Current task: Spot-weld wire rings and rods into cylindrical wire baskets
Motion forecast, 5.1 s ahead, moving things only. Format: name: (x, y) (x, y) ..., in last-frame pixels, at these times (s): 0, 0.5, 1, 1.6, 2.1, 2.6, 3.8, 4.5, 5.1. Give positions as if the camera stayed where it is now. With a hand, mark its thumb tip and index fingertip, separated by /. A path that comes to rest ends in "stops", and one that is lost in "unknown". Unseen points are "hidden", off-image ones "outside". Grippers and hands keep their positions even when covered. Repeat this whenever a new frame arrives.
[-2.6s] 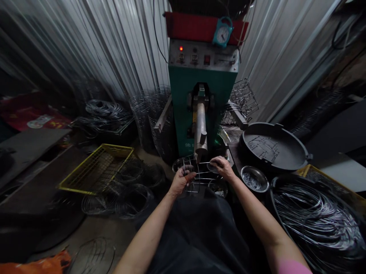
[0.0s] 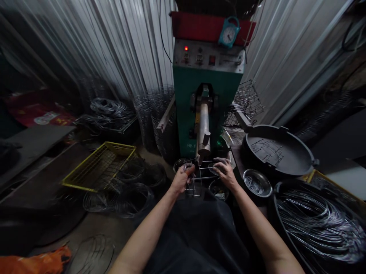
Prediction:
cylindrical wire basket with handle: (199, 177) (200, 177) (200, 173) (199, 174) (199, 176) (202, 186) (190, 227) (189, 214) (192, 216)
left hand: (195, 166)/(194, 166) (195, 166)/(194, 166) (195, 164)/(194, 163) (196, 163)/(194, 163) (193, 165)/(194, 164) (189, 175)/(187, 175) (173, 203)/(182, 208) (166, 207)/(179, 212) (191, 242)/(190, 230)
right hand: (214, 167)/(213, 168) (214, 167)/(213, 168) (213, 164)/(212, 166) (212, 164)/(212, 165) (217, 167)/(218, 165) (233, 196)/(235, 183) (209, 237)/(207, 236) (194, 225)/(191, 213) (198, 215)/(196, 203)

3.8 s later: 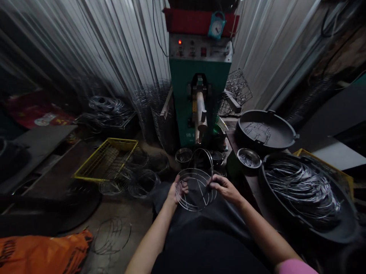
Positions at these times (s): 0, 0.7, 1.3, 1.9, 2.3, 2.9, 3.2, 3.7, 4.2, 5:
cylindrical wire basket with handle: (196, 186) (195, 181) (197, 181) (197, 180) (200, 177) (200, 165) (201, 155) (201, 148) stops
left hand: (180, 176)/(188, 178) (175, 180)/(186, 184) (197, 198)/(196, 192) (196, 189)/(194, 187) (198, 183)/(196, 182) (200, 172)/(199, 172) (201, 159)/(200, 161) (201, 150)/(199, 151) stops
right hand: (211, 184)/(209, 185) (199, 183)/(196, 177) (202, 178)/(199, 172) (204, 172)/(202, 171) (207, 164)/(206, 164) (207, 155)/(208, 155) (207, 145)/(208, 146) (206, 137)/(207, 138) stops

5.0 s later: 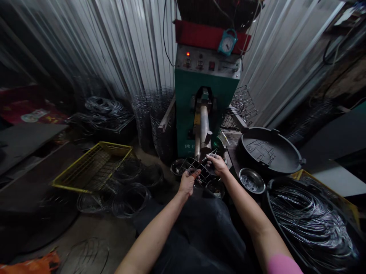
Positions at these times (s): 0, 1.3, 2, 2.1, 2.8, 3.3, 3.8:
cylindrical wire basket with handle: (199, 169) (198, 170) (197, 168) (196, 167) (195, 199) (193, 207) (191, 208)
left hand: (202, 170)/(197, 171) (196, 168)/(193, 168) (195, 164)/(193, 165) (196, 164)/(193, 165) (180, 206)/(178, 204) (186, 232)/(184, 228) (184, 235)/(183, 229)
right hand: (206, 156)/(208, 157) (205, 152)/(206, 155) (205, 151)/(205, 153) (204, 151)/(204, 153) (226, 182)/(227, 177) (216, 169)/(214, 168) (215, 174)/(210, 170)

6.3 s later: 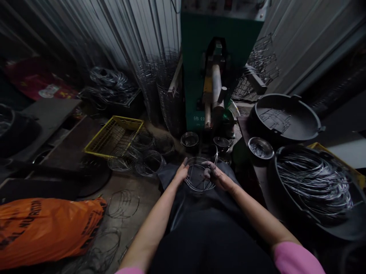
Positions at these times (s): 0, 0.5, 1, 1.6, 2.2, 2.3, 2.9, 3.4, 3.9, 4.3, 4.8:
cylindrical wire basket with handle: (201, 173) (203, 172) (204, 167) (201, 188) (195, 185) (195, 185) (196, 184) (203, 181) (207, 167) stops
left hand: (190, 164)/(185, 158) (189, 165)/(185, 158) (190, 171)/(177, 154) (197, 145)/(198, 139) (192, 147)/(194, 145) (190, 143)/(194, 146) (189, 150)/(191, 147) (194, 146)/(199, 143) (200, 131)/(204, 130) stops
right hand: (214, 171)/(203, 164) (220, 160)/(212, 158) (222, 163)/(220, 167) (222, 148)/(217, 145) (209, 151)/(206, 151) (209, 151)/(205, 149) (208, 151)/(205, 149) (213, 147)/(209, 145) (218, 133)/(214, 132) stops

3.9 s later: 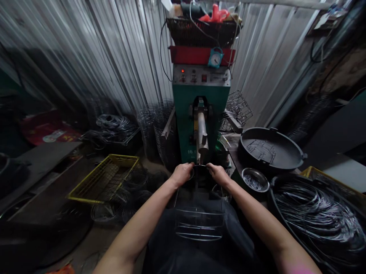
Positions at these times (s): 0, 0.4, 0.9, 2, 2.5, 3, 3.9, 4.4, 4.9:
cylindrical wire basket with handle: (199, 209) (200, 209) (200, 209) (200, 206) (198, 208) (197, 240) (198, 222) (196, 224) (189, 211)
left hand: (190, 169)/(194, 167) (189, 169)/(193, 168) (190, 169)/(193, 167) (189, 168)/(192, 167) (190, 169)/(193, 167) (169, 226)/(165, 240) (189, 235)/(190, 225) (190, 228)/(189, 224) (188, 217)/(186, 212)
right hand: (208, 169)/(204, 168) (207, 168)/(204, 167) (207, 168)/(204, 168) (207, 167)/(205, 167) (207, 168)/(206, 170) (212, 191)/(210, 193) (252, 184)/(250, 183) (250, 179)/(247, 177) (206, 192)/(207, 196)

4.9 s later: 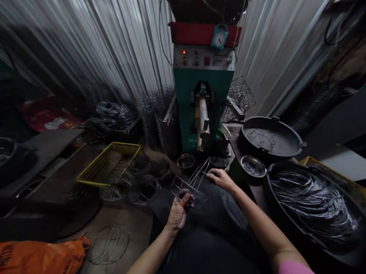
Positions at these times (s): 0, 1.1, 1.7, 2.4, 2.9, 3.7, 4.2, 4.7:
cylindrical wire basket with handle: (190, 190) (193, 175) (193, 168) (193, 168) (192, 168) (188, 163) stops
left hand: (189, 194)/(188, 191) (190, 179)/(188, 177) (190, 169)/(188, 167) (190, 163)/(188, 163) (190, 163)/(187, 163) (188, 162)/(185, 161) (188, 164)/(185, 163) (186, 159)/(184, 159)
right hand: (206, 174)/(207, 178) (207, 162)/(207, 166) (206, 154)/(205, 157) (210, 150)/(208, 149) (207, 150)/(205, 150) (206, 149)/(203, 148) (206, 148)/(204, 148) (205, 146)/(203, 147)

